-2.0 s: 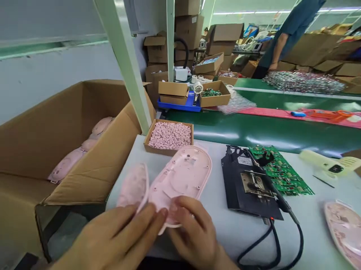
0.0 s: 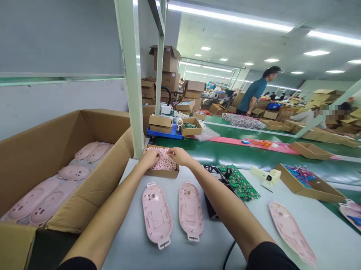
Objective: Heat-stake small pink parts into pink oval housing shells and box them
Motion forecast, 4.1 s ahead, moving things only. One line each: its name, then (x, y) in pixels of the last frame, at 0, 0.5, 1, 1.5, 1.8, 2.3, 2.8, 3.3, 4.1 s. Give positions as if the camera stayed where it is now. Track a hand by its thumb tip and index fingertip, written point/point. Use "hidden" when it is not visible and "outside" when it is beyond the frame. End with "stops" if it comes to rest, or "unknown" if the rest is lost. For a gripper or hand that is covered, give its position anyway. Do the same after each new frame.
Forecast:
pink oval housing shell: (156, 214) (156, 214) (156, 214) (156, 214) (161, 211) (162, 211) (163, 210) (164, 212) (164, 213)
small pink plastic part: hidden (180, 161) (188, 187) (189, 190) hidden hidden hidden hidden hidden
small pink plastic part: hidden hidden (167, 156) (155, 196) (156, 198) (155, 199) (154, 196) hidden hidden
left hand: (162, 157)/(159, 157) (167, 158)/(164, 158) (168, 159)/(168, 156) (154, 195)/(155, 198) (156, 199)/(155, 201) (155, 200)/(156, 200) (155, 195)/(153, 197) (160, 195)/(158, 180) (162, 197)/(162, 184)
right hand: (168, 155)/(168, 155) (182, 164)/(179, 165) (190, 187)/(188, 190) (191, 190)/(189, 194) (191, 189)/(191, 191) (193, 190)/(190, 188) (192, 192)/(189, 188) (194, 190)/(191, 182) (193, 193)/(188, 185)

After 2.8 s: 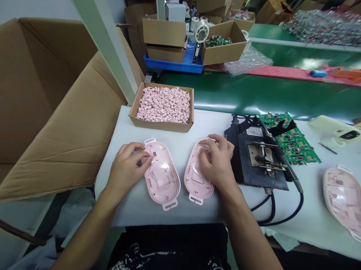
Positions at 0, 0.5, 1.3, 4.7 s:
pink oval housing shell: (161, 173) (164, 175) (162, 177) (168, 179)
black-handled soldering iron: (284, 160) (284, 160) (284, 160) (237, 181)
left hand: (151, 156)/(150, 158) (158, 155)/(156, 136) (162, 157)/(161, 142) (197, 157)/(194, 159)
right hand: (204, 151)/(201, 145) (207, 150)/(204, 139) (205, 153)/(199, 143) (247, 187)/(237, 182)

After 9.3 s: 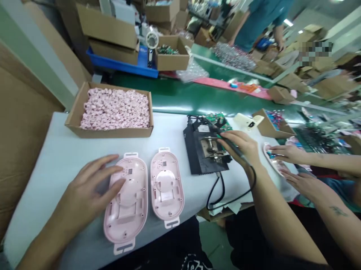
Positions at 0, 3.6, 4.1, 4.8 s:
pink oval housing shell: (126, 201) (251, 158) stops
black-handled soldering iron: (232, 146) (223, 147) stops

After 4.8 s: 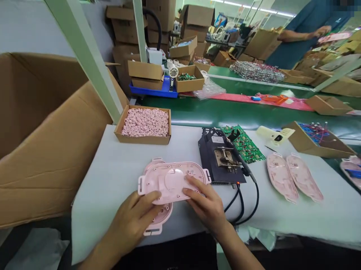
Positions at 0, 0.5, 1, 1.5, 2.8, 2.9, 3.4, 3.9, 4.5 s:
pink oval housing shell: (157, 206) (144, 190) (131, 180) (153, 197) (147, 188) stops
pink oval housing shell: (174, 182) (187, 188) (188, 179) stops
small pink plastic part: hidden hidden hidden hidden (161, 119) (162, 119) (170, 129) (176, 141) (181, 153)
left hand: (149, 207)/(161, 204) (123, 209)/(142, 200) (122, 198)/(119, 182) (135, 190)/(150, 180) (151, 121)/(149, 121) (152, 121)/(149, 121) (147, 118)/(147, 118) (144, 125)/(148, 126) (142, 118)/(145, 119)
right hand: (191, 196)/(186, 190) (199, 206)/(198, 199) (200, 167)/(184, 169) (184, 173)/(178, 168) (163, 121)/(162, 122) (164, 122)/(163, 123) (171, 131)/(170, 130) (179, 142)/(176, 144) (185, 154)/(184, 157)

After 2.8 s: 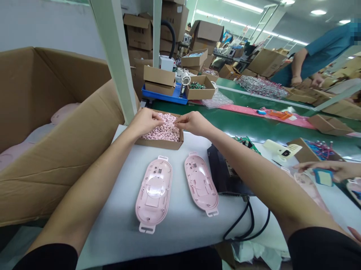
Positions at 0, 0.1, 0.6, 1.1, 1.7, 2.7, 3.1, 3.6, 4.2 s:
small pink plastic part: (175, 123) (176, 124) (184, 134) (188, 146) (192, 159) (193, 161) (193, 164) (199, 165) (208, 174)
small pink plastic part: hidden hidden hidden hidden (159, 117) (166, 162) (162, 166) stops
left hand: (164, 124)/(162, 124) (167, 125)/(163, 124) (161, 121)/(160, 121) (156, 128)/(159, 129) (158, 120)/(159, 121) (157, 164)/(161, 167) (154, 166)/(158, 170) (153, 165)/(157, 168) (156, 166)/(157, 170)
right hand: (177, 125)/(174, 126) (178, 126)/(176, 128) (186, 136)/(184, 135) (191, 147)/(187, 149) (197, 160)/(195, 163) (195, 164)/(196, 163) (195, 164)/(197, 166) (201, 164)/(200, 168) (211, 173)/(208, 174)

